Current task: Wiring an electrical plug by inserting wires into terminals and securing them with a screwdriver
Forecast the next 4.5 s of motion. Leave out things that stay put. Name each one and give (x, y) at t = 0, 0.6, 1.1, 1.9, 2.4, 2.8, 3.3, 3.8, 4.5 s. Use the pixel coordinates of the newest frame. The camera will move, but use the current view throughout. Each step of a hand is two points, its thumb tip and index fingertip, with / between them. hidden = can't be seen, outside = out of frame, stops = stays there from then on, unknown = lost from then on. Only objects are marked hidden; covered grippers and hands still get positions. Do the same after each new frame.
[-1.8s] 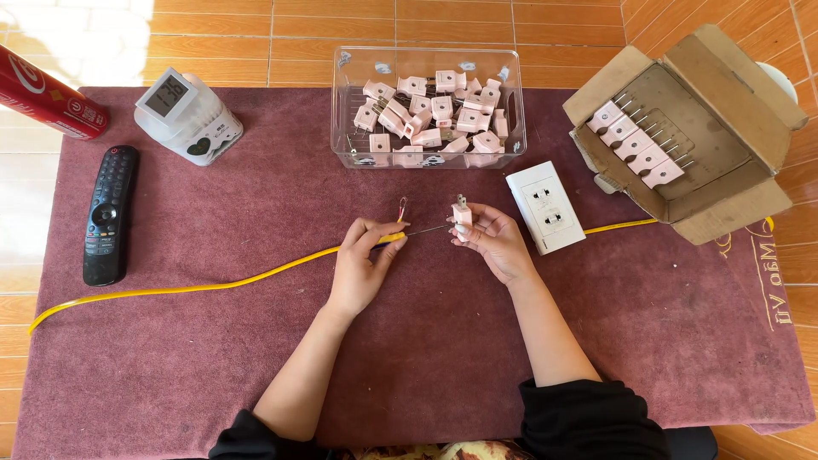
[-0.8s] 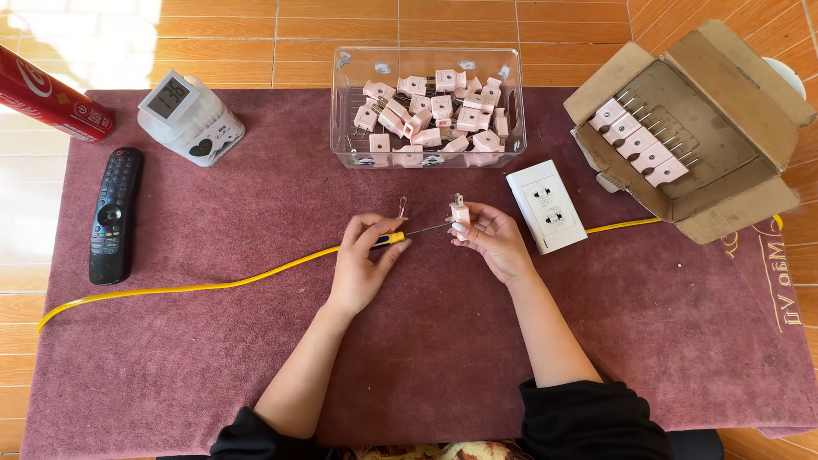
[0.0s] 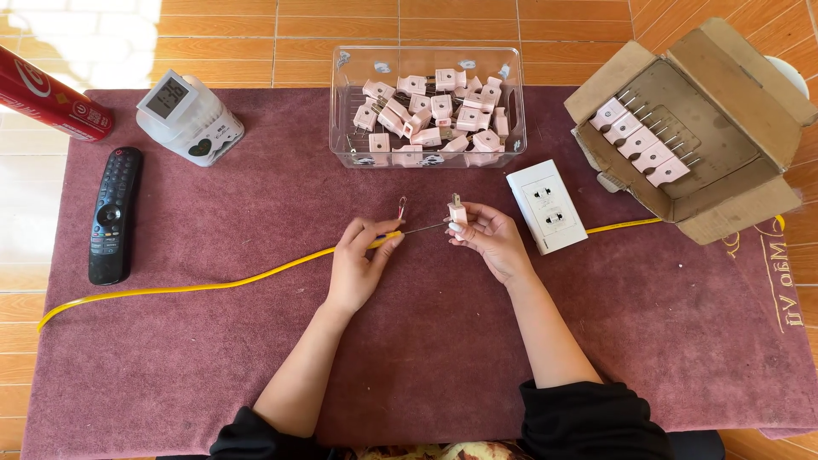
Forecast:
yellow-handled screwdriver: (399, 235) (399, 235) (401, 240) (405, 239) (403, 260) (403, 250) (392, 245) (401, 255) (398, 250)
pink plug housing: (458, 218) (457, 218) (458, 218) (456, 227) (435, 251) (435, 247) (440, 240) (432, 250) (419, 249)
left hand: (401, 240)/(399, 224) (407, 244)/(398, 216) (400, 240)/(402, 237) (410, 246)/(411, 234) (418, 259)/(415, 253) (416, 253)/(416, 243) (407, 241)/(412, 237) (416, 256)/(420, 248) (420, 259)/(411, 246)
right hand: (455, 226)/(458, 206) (455, 227)/(458, 207) (455, 227)/(457, 206) (448, 238)/(453, 206) (421, 273)/(425, 239) (428, 259)/(428, 237) (438, 243)/(439, 233) (420, 271)/(417, 230) (430, 265)/(427, 243)

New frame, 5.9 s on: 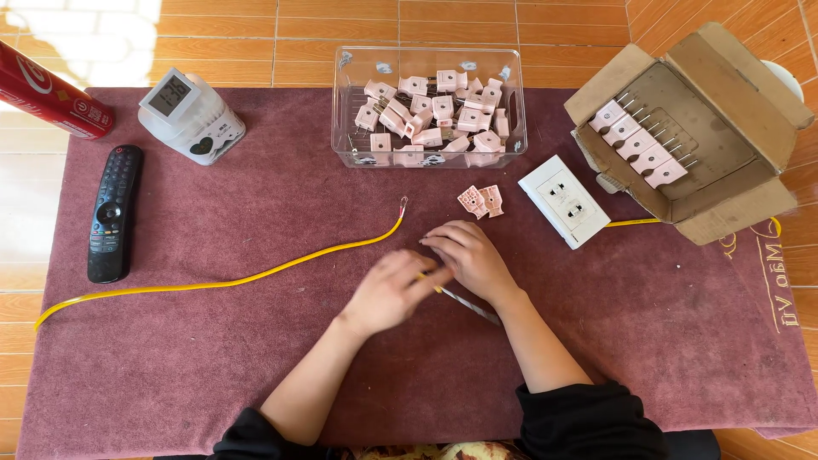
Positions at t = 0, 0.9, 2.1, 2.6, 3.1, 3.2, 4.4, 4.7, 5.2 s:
yellow-handled screwdriver: (437, 287) (367, 234) (404, 242) (405, 240) (407, 241) (402, 247) (402, 239) (400, 245) (389, 242)
metal plug pin: hidden (503, 199) (468, 217) (463, 224) (463, 228) (458, 232) (460, 229) (457, 230) (472, 218)
left hand: (434, 280)/(448, 271) (376, 222)/(363, 195) (406, 245)/(409, 235) (403, 243)/(413, 234) (404, 250)/(413, 242) (392, 236)/(403, 233) (407, 248)/(407, 223) (403, 246)/(403, 242) (403, 265)/(384, 239)
right hand: (436, 245)/(427, 243) (503, 206)/(503, 199) (475, 215)/(475, 209) (471, 218)/(470, 210) (471, 223)/(470, 215) (467, 227)/(467, 220) (469, 224)/(468, 217) (466, 224)/(465, 219) (480, 213)/(480, 206)

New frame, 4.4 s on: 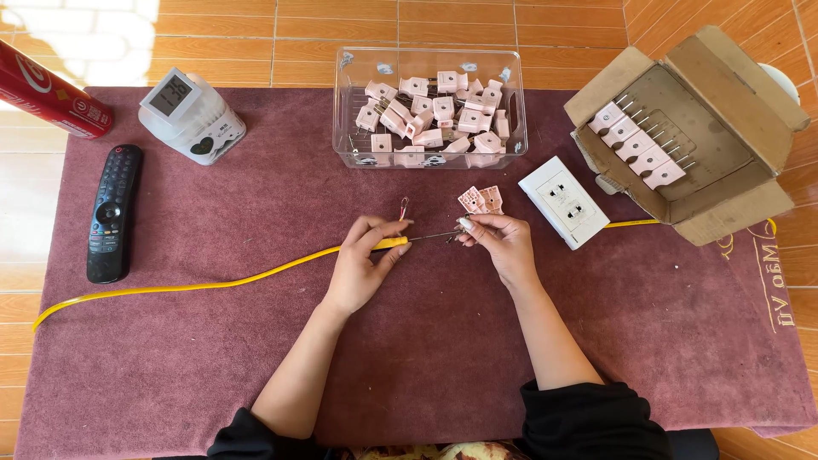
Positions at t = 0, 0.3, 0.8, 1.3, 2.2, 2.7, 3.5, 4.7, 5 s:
metal plug pin: (460, 230) (457, 231) (472, 219) (456, 232) (420, 261) stops
left hand: (407, 249)/(407, 224) (403, 247)/(403, 243) (403, 266)/(384, 240) (398, 250)/(387, 243) (414, 261)/(415, 258) (407, 253)/(408, 229) (409, 254)/(414, 243) (408, 251)/(408, 227) (409, 249)/(409, 228)
right hand: (469, 224)/(468, 218) (466, 225)/(464, 220) (480, 214)/(480, 207) (465, 225)/(465, 217) (431, 269)/(425, 257) (453, 244)/(449, 233) (478, 217)/(479, 219) (467, 223)/(470, 220) (467, 224)/(469, 220)

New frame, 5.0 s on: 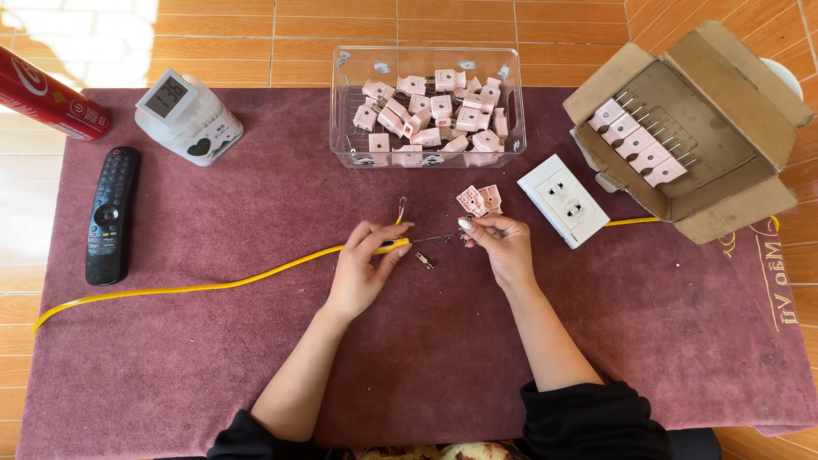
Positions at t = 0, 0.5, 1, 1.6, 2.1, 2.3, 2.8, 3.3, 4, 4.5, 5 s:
yellow-handled screwdriver: (403, 243) (404, 250) (389, 240) (390, 247) (390, 247) (390, 247) (390, 247) (390, 247) (390, 248) (370, 230) (374, 245)
yellow electrical cable: (230, 284) (230, 284) (230, 284) (230, 291) (239, 284) (241, 281) (244, 281) (244, 287) (248, 296) (249, 293) (252, 287)
metal plug pin: (464, 233) (463, 233) (471, 217) (468, 216) (452, 235) (447, 243) (442, 256) (444, 262) (440, 250) (440, 232) (434, 231)
left hand: (408, 249)/(408, 228) (394, 243)/(405, 248) (396, 241)/(390, 233) (358, 242)/(364, 230) (402, 262)/(406, 256) (404, 265)/(407, 261) (406, 273)/(406, 271) (409, 284)/(410, 282) (394, 258)/(395, 240) (352, 222)/(362, 205) (371, 245)/(377, 241)
right hand: (466, 224)/(469, 220) (465, 224)/(468, 219) (477, 213)/(480, 209) (475, 213)/(478, 209) (462, 223)/(459, 222) (452, 234)/(449, 231) (444, 250)/(442, 245) (444, 253)/(443, 251) (445, 239)/(444, 234) (444, 221)/(442, 214) (440, 219)/(441, 214)

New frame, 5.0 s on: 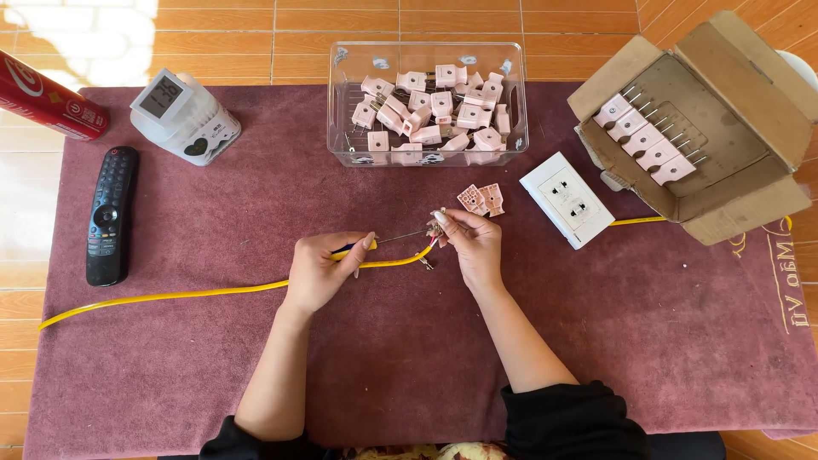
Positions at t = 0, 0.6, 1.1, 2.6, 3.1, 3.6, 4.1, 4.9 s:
yellow-handled screwdriver: (371, 244) (368, 246) (372, 239) (389, 262) (374, 242) stops
metal plug pin: (426, 262) (426, 262) (426, 262) (426, 262) hidden hidden hidden (418, 232)
metal plug pin: (433, 229) (431, 230) (432, 228) (439, 220) (403, 177) stops
left hand: (368, 244)/(374, 240) (363, 245)/(367, 246) (369, 247)/(374, 237) (391, 265)/(394, 250) (378, 244)/(381, 231) stops
right hand: (440, 216)/(441, 212) (439, 221)/(439, 215) (438, 220)/(438, 215) (448, 209)/(448, 206) (417, 271)/(406, 251) (419, 242)/(416, 234) (417, 251)/(412, 246) (421, 250)/(418, 244)

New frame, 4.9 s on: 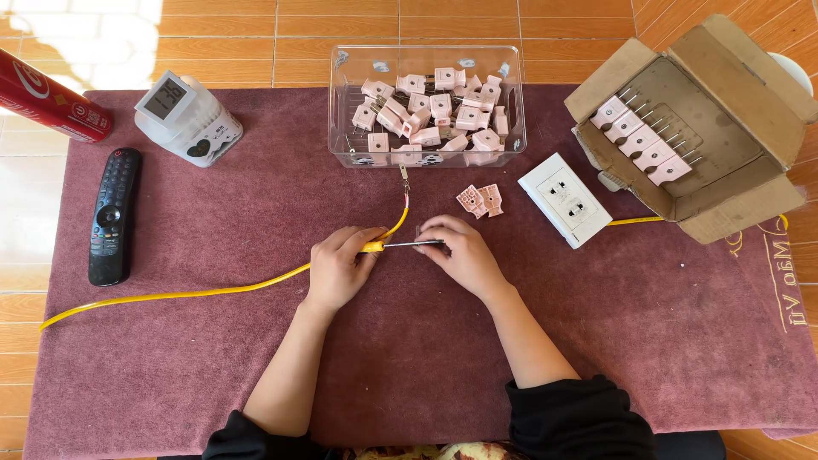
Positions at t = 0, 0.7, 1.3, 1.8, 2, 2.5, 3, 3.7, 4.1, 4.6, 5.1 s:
yellow-handled screwdriver: (376, 247) (377, 248) (380, 252) (389, 261) (394, 264) (396, 267) (392, 262) (388, 260) (371, 240) (365, 244) (365, 245)
metal plug pin: (419, 233) (428, 229) (436, 226) (449, 211) (439, 212) (437, 215) (438, 213) (432, 224) stops
metal plug pin: (405, 176) (405, 176) (405, 176) (430, 199) (433, 206) (434, 215) stops
left hand: (376, 245)/(383, 233) (377, 245)/(384, 235) (380, 248)/(387, 238) (386, 257)/(392, 252) (391, 263)/(396, 256) (393, 267)/(397, 261) (392, 267)/(394, 260) (393, 260)/(398, 246) (371, 247)/(372, 238) (360, 235)/(366, 250) (357, 229)/(352, 270)
right hand: (422, 250)/(419, 244) (424, 250)/(422, 244) (443, 218)/(444, 212) (454, 205)/(453, 201) (443, 211)/(445, 204) (437, 213)/(437, 205) (440, 212)/(439, 203) (442, 218)/(441, 210) (442, 219)/(440, 212) (437, 225)/(436, 216) (437, 225)/(437, 218)

